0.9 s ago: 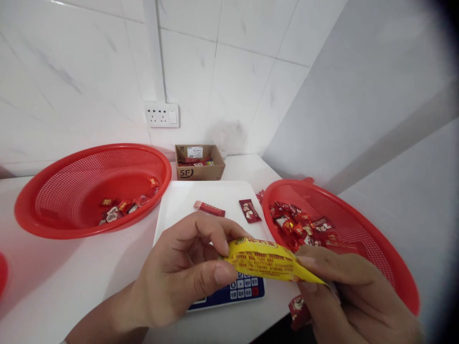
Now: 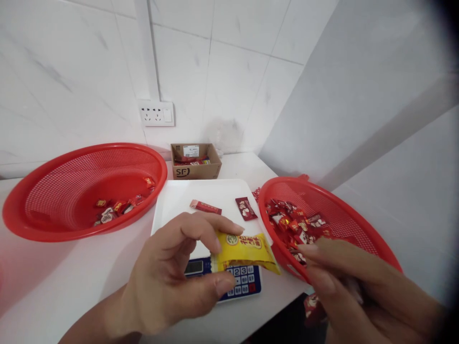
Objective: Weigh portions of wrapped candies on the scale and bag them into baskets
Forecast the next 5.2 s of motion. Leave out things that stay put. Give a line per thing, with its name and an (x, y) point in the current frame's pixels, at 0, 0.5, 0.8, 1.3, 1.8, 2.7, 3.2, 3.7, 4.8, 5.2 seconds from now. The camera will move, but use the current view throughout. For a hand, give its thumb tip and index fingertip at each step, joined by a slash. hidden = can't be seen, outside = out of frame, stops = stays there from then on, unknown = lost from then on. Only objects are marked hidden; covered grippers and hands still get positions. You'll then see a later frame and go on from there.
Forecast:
yellow wrapped candy: (244, 253) (245, 260) (243, 264) (238, 264) (240, 251) (243, 251) (246, 255) (248, 258) (209, 225) (203, 220)
dark red candy packet: (313, 306) (265, 308) (263, 304) (261, 309) (288, 317) (290, 300) (294, 306) (296, 305) (235, 236) (217, 228)
small pink and white candy: (355, 290) (308, 301) (296, 278) (283, 269) (322, 278) (319, 272) (325, 276) (322, 272) hidden hidden
left hand: (229, 281)/(220, 255) (236, 292)/(234, 257) (233, 279)/(237, 250) (222, 265)/(228, 244) (222, 245)/(209, 208) (215, 238)/(206, 200) (214, 237)/(209, 201) (231, 251)/(221, 207) (199, 214)/(206, 203) (207, 225)/(217, 213)
right hand: (299, 266)/(287, 254) (266, 268)/(258, 271) (261, 260)/(261, 276) (251, 260)/(256, 279) (261, 262)/(266, 256) (272, 251)/(269, 274) (274, 255)/(271, 281) (272, 251)/(270, 279) (242, 208)/(235, 203) (225, 237)/(221, 225)

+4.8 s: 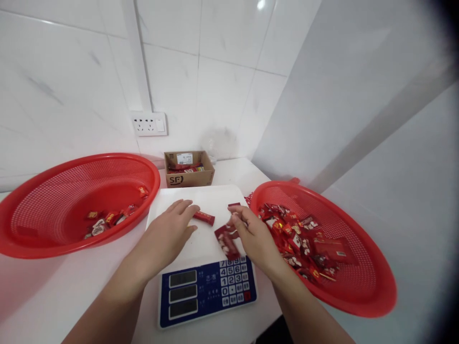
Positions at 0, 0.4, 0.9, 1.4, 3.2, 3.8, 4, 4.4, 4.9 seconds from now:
yellow wrapped candy: (200, 233) (195, 228) (191, 230) (185, 232) (189, 226) stops
dark red candy packet: (227, 243) (210, 236) (202, 243) stops
dark red candy packet: (235, 208) (235, 208) (231, 213) (226, 219) stops
handful of red wrapped candies: hidden hidden hidden hidden (266, 225) (269, 211) (223, 220) (216, 229) (214, 230)
left hand: (192, 223)/(199, 211) (200, 233)/(209, 221) (190, 233)/(203, 214) (186, 233)/(195, 218) (172, 261)/(174, 254) (177, 240)/(179, 237) (180, 235)/(184, 232) (178, 232)/(181, 224) (197, 250)/(206, 236)
right hand: (234, 214)/(228, 210) (218, 245)/(214, 233) (226, 215)/(229, 200) (243, 220)/(241, 207) (268, 237)/(260, 233) (267, 205)/(260, 196) (230, 218)/(218, 202) (225, 232)/(217, 210) (231, 263)/(220, 244)

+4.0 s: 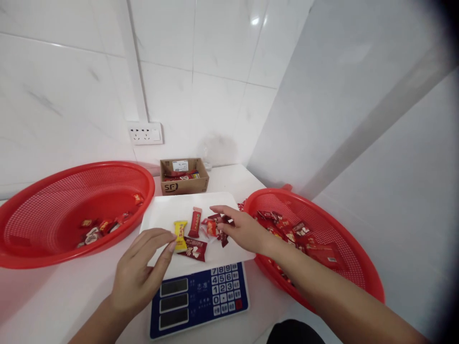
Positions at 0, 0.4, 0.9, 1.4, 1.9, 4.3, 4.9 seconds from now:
handful of red wrapped candies: (215, 227) (208, 237) stops
left hand: (170, 244)/(175, 241) (169, 241)/(172, 233) (189, 258)/(198, 244) (169, 260)/(173, 247) (189, 254)/(192, 232) unknown
right hand: (221, 226)/(210, 210) (216, 240)/(209, 218) (222, 271)/(212, 252) (252, 317)/(246, 320) (253, 294)/(261, 314) unknown

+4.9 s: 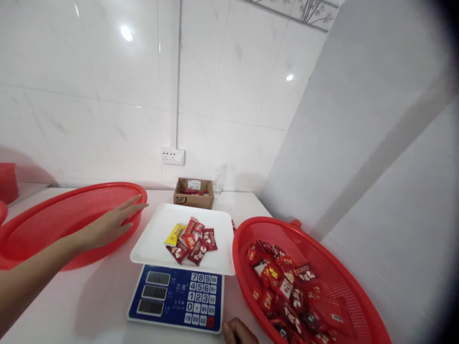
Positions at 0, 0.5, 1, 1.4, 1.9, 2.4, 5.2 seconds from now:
yellow wrapped candy: (175, 234) (177, 233) (179, 233) (149, 202) (114, 204) stops
dark red candy packet: (178, 251) (178, 251) (170, 249) (148, 217) (120, 231) stops
handful of red wrapped candies: (194, 243) (194, 243) (194, 243) (194, 243) (194, 243) (205, 240) (135, 220)
red plastic basket: (72, 225) (86, 219) stops
left hand: (133, 223)/(146, 204) (184, 259)/(192, 231) (182, 235)/(186, 233) (156, 203)/(157, 200) (177, 228)/(178, 212) (220, 246)/(220, 233) unknown

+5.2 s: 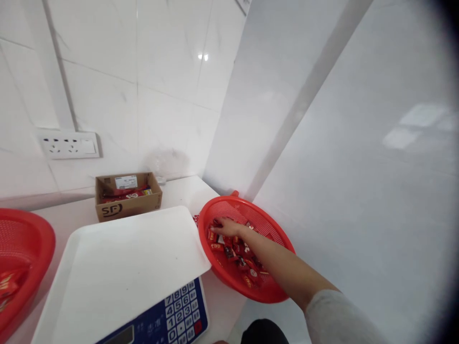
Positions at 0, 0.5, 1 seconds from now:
handful of red wrapped candies: hidden (219, 247) (215, 213)

